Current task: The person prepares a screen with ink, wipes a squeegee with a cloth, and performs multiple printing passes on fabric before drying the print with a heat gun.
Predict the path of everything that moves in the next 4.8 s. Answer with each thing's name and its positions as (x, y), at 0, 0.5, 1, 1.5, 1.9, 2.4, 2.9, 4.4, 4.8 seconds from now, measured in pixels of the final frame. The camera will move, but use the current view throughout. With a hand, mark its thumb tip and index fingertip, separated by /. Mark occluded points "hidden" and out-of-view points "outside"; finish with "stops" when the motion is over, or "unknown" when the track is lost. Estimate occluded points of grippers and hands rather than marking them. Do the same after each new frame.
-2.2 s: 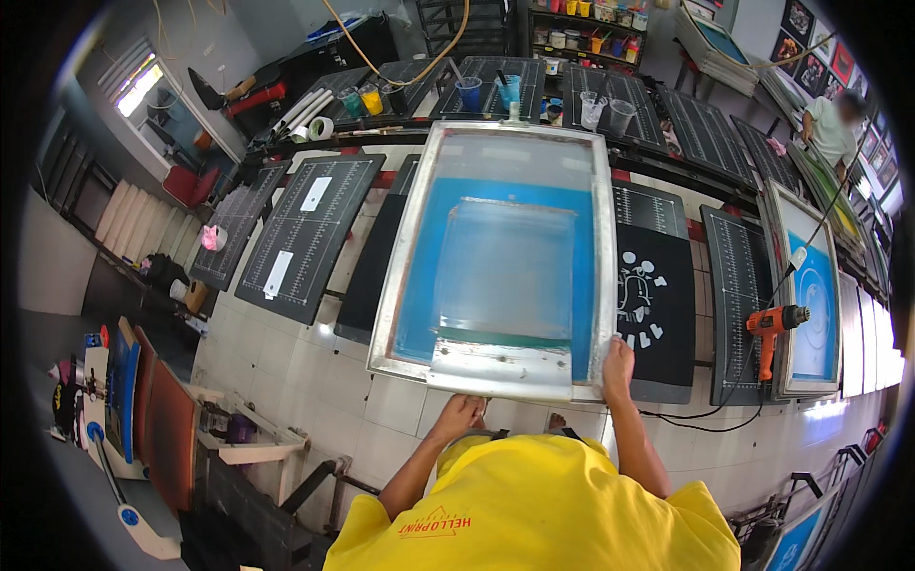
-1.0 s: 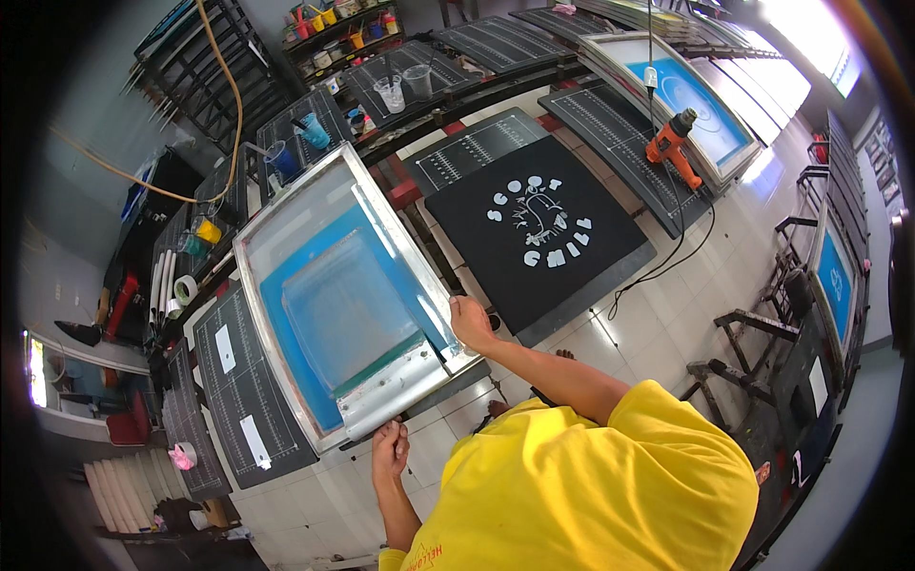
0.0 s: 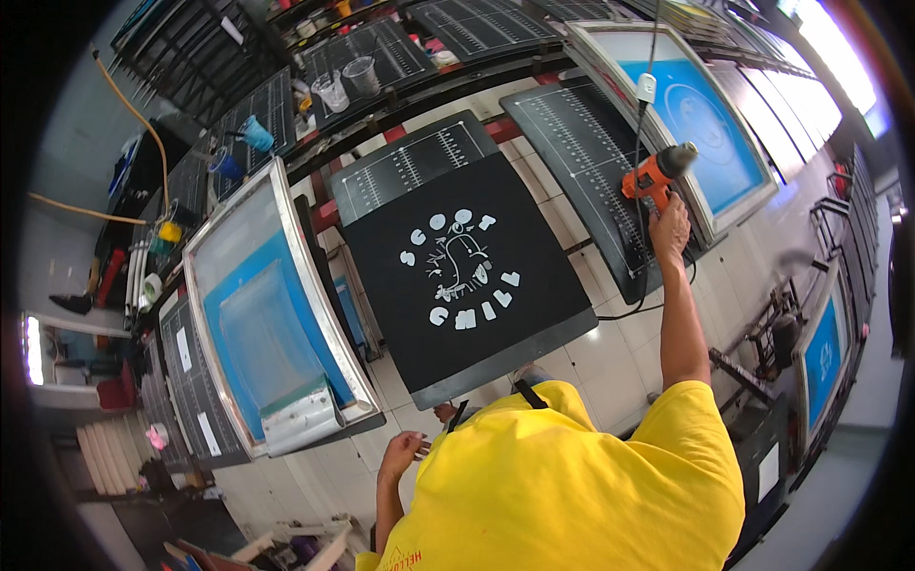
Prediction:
orange heat gun: (653, 177) (696, 194) (593, 295) (548, 271) (529, 262) (529, 252) (524, 255) (514, 256) (523, 253)
left hand: (420, 434)/(425, 437) (430, 427)/(436, 433) (427, 415)/(431, 423) (437, 423)/(441, 428) (438, 415)/(444, 418) stops
right hand: (658, 212)/(674, 193) (690, 222)/(712, 206) (607, 332)/(611, 295) (560, 304)/(562, 294) (548, 290)/(550, 282) (546, 284)/(549, 280) (541, 281)/(546, 280) (535, 285)/(539, 284) (540, 283)/(545, 279)

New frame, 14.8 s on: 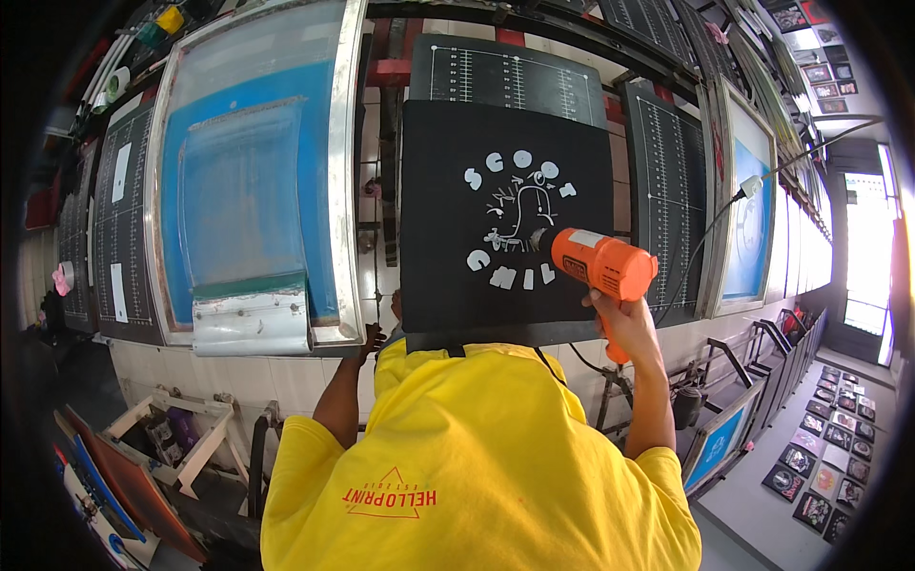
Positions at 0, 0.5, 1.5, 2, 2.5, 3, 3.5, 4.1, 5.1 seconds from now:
orange heat gun: (602, 264) (567, 263) (581, 206) (582, 207) (602, 240) (614, 265) (617, 254) (598, 273) (701, 241)
right hand: (593, 292)/(594, 286) (558, 296)/(563, 285) (573, 229)/(575, 232) (578, 232)/(579, 233) (593, 267)/(593, 269) (601, 290)/(601, 289) (602, 280)/(600, 279) (589, 303)/(593, 286) (692, 275)/(714, 253)

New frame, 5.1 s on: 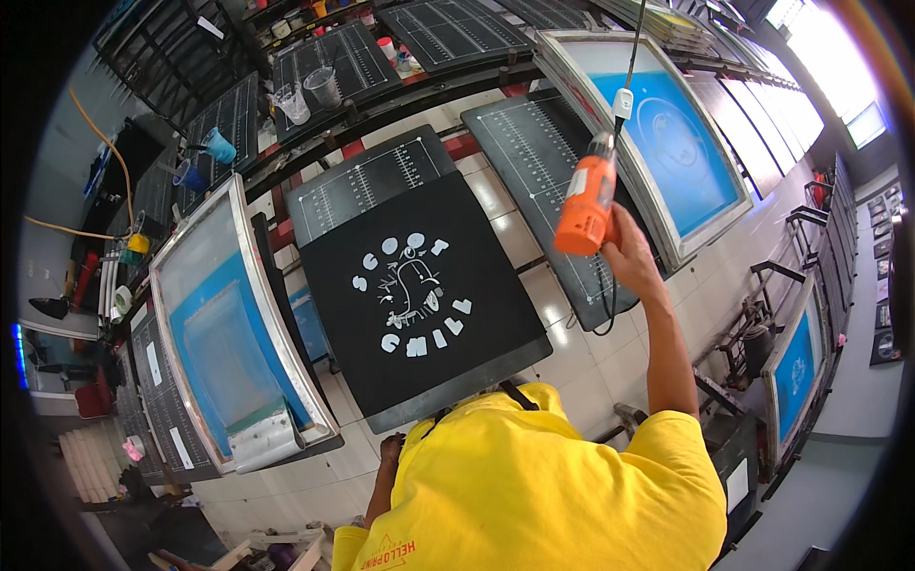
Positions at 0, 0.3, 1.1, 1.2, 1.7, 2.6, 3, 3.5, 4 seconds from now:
aluminium screen frame with blue mesh: (222, 325) (222, 325) (222, 325) (222, 325) (222, 325) (222, 325) (223, 346) (223, 346) (306, 320)
metal squeegee with green blade: (263, 437) (263, 437) (263, 437) (263, 437) (263, 437) (263, 437) (263, 437) (271, 440) (381, 433)
orange heat gun: (589, 203) (595, 172) (613, 184) stops
left hand: (398, 430)/(406, 433) (404, 425)/(409, 429) (403, 429)/(409, 432) (405, 429)/(410, 432) (406, 435)/(412, 437) (218, 495)/(216, 489) (202, 425)/(207, 425) (201, 429)/(213, 438) (257, 431)/(272, 433)
right hand: (599, 242)/(609, 204) (595, 219)/(619, 186) (611, 216)/(626, 199) (613, 216)/(628, 198) (620, 228)/(635, 202) (451, 301)/(446, 284) (321, 362)/(320, 342) (326, 360)/(323, 343) (462, 323)/(456, 305)

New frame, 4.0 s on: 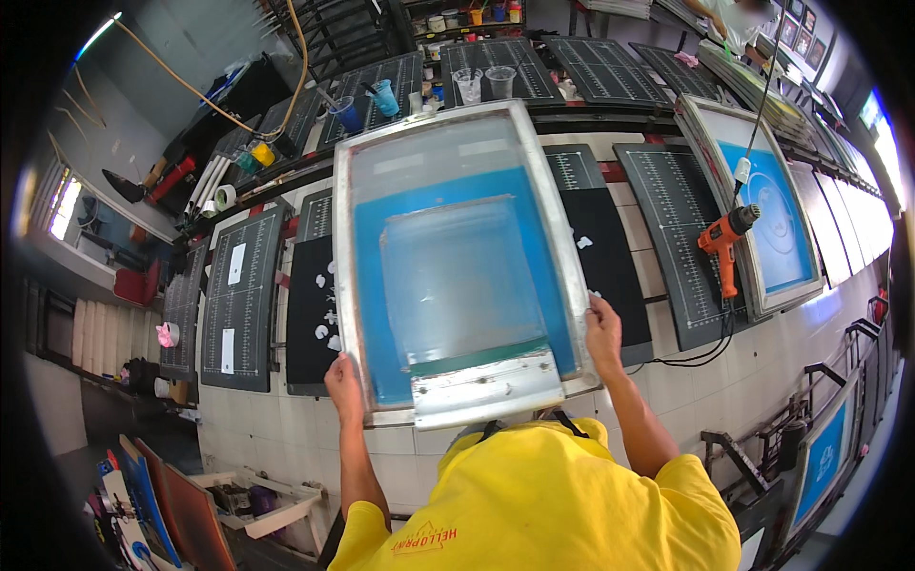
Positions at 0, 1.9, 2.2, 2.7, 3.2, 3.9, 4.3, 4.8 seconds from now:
aluminium screen frame with blue mesh: (455, 261) (550, 261) stops
metal squeegee with green blade: (486, 388) (577, 367) (574, 370) (581, 370) (568, 343) (569, 341) (571, 366) (571, 367)
left hand: (343, 354)/(355, 363) (442, 340)/(447, 343) (443, 340)/(443, 346) (449, 349)/(450, 354) (557, 399)/(569, 407) (567, 396)/(576, 412) (568, 397)/(571, 419) (572, 404)/(574, 418)
right hand: (589, 312)/(587, 295) (665, 306)/(659, 293) (659, 307)/(655, 295) (637, 336)/(636, 313) (613, 348)/(605, 329) (616, 345)/(610, 329) (611, 374)/(605, 356) (606, 382)/(598, 361)

